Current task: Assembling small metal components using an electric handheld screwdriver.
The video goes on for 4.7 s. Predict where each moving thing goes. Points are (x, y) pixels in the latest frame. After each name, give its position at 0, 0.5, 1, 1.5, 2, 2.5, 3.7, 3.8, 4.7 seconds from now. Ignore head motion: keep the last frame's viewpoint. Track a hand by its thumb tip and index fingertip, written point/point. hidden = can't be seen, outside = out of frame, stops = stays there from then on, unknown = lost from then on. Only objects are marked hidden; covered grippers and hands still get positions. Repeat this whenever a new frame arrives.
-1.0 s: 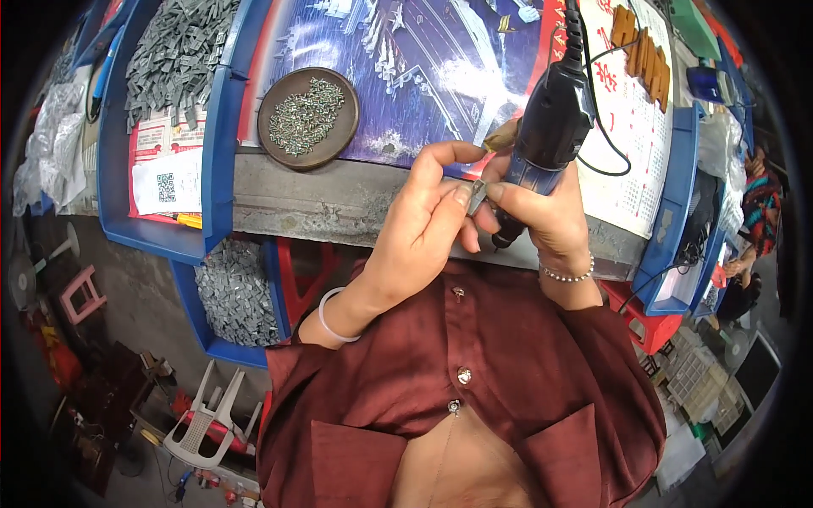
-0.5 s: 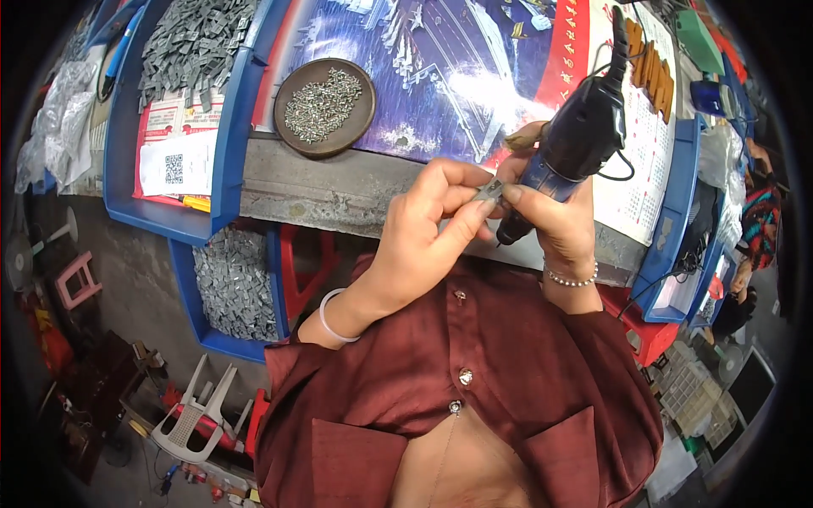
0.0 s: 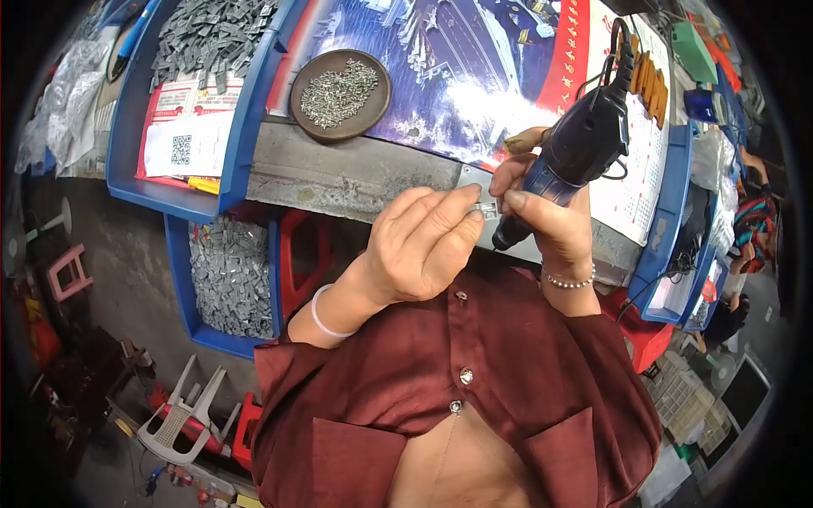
black and blue electric screwdriver: (572, 157) (557, 171) (551, 170) (635, 197) (567, 222) (663, 228) hidden hidden (658, 25)
small grey metal piece: (485, 207) (427, 226) (246, 244) hidden hidden hidden hidden hidden hidden
black power cord: (624, 171) (624, 171) (624, 171) (624, 171) (624, 171) (624, 171) (665, 91) (667, 86) hidden
left hand: (470, 225)/(470, 216) (411, 229)/(408, 236) (244, 254)/(238, 253) (260, 258)/(252, 247) (426, 233)/(438, 221) (424, 138)/(432, 107) (631, 85)/(630, 73) (640, 76)/(636, 63) unknown
right hand: (514, 198)/(512, 143) (499, 213)/(506, 147) (492, 219)/(498, 149) (581, 221)/(587, 151) (517, 300)/(509, 222) (611, 271)/(612, 199) unknown

